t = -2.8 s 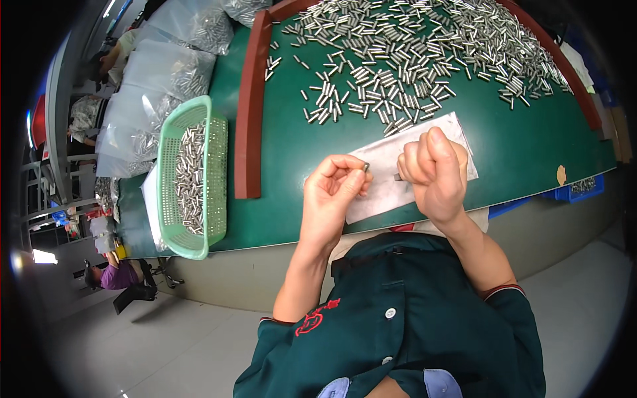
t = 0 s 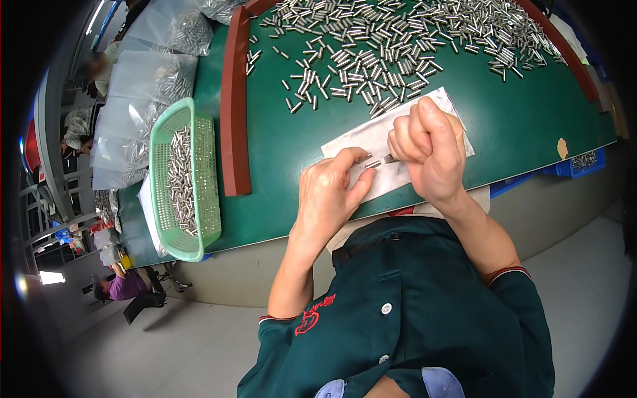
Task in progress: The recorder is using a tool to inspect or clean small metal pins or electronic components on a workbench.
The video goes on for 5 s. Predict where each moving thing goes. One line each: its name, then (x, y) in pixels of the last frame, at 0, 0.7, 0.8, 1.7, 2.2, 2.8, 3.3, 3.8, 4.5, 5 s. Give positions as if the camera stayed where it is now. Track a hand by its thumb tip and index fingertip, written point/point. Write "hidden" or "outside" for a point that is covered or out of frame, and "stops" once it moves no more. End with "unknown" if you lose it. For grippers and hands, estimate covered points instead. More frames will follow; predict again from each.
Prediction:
flat metal scraping tool: (391, 158) (389, 155) (388, 154) hidden hidden (387, 151) (385, 150) (383, 150) (378, 148) (378, 154)

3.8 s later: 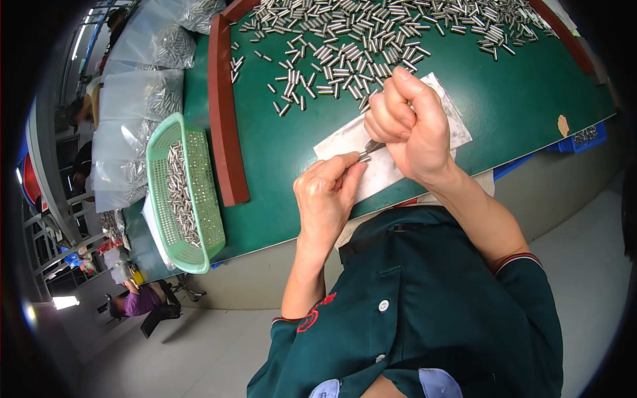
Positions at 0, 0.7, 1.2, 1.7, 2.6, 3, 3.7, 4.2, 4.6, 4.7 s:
pair of small metal pins: (363, 157) (364, 157) (351, 154) (336, 150) hidden hidden hidden hidden hidden hidden
pair of small metal pins: (281, 108) (281, 108) (281, 108) (281, 108) (281, 108) (281, 108) (277, 107) (304, 115) (364, 157) (364, 155)
left hand: (357, 168)/(351, 160) (358, 168)/(352, 160) (361, 166)/(353, 167) (335, 154)/(340, 156) (138, 201)/(120, 210) (351, 153)/(330, 155) (281, 110)/(269, 112) (300, 125)/(296, 127) (360, 166)/(356, 155) (359, 165)/(354, 154)

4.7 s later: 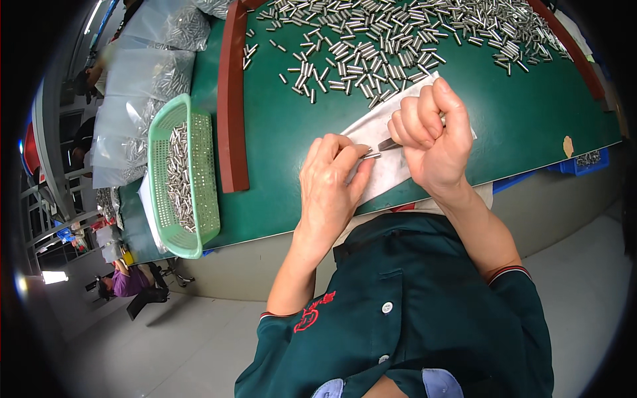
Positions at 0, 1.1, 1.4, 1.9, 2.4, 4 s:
flat metal scraping tool: (388, 144) (388, 148) (375, 147) (387, 140) hidden (389, 144)
left hand: (364, 164)/(361, 153) (361, 162)/(361, 151) (362, 164)/(362, 153) (359, 163)/(361, 150) (354, 162)/(356, 154) (192, 174)/(194, 159)
right hand: (439, 81)/(437, 131) (428, 82)/(434, 133) (403, 90)/(414, 143) (437, 86)/(437, 137) unknown

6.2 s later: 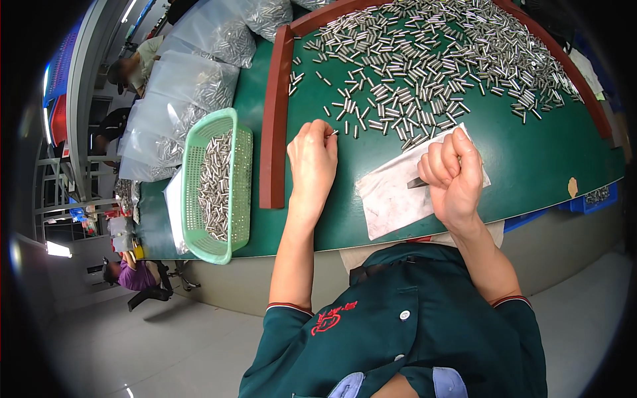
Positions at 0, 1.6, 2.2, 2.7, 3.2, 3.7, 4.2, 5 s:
pair of small metal pins: (333, 132) (351, 177) (348, 176) (343, 175) hidden hidden hidden hidden
left hand: (327, 137)/(325, 132) (350, 180)/(352, 175) (345, 178)/(351, 175) (328, 174)/(349, 173) (195, 192)/(180, 187) (304, 135)/(309, 123) (298, 184)/(297, 174) (306, 149)/(310, 123)

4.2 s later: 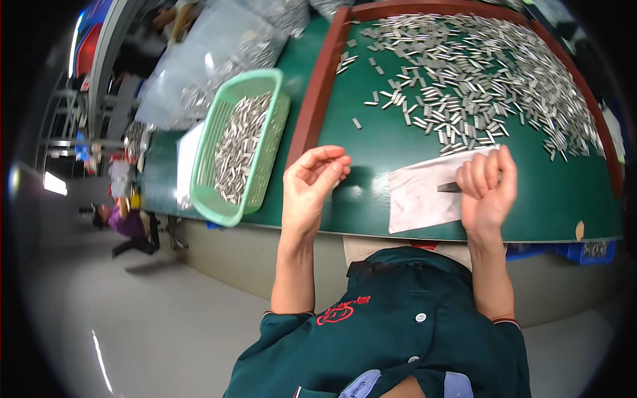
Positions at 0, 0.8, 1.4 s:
left hand: (336, 160)/(337, 151) (347, 129)/(357, 105) (276, 228)/(276, 217)
right hand: (505, 148)/(494, 184) (513, 154)/(501, 190) (517, 153)/(509, 191)

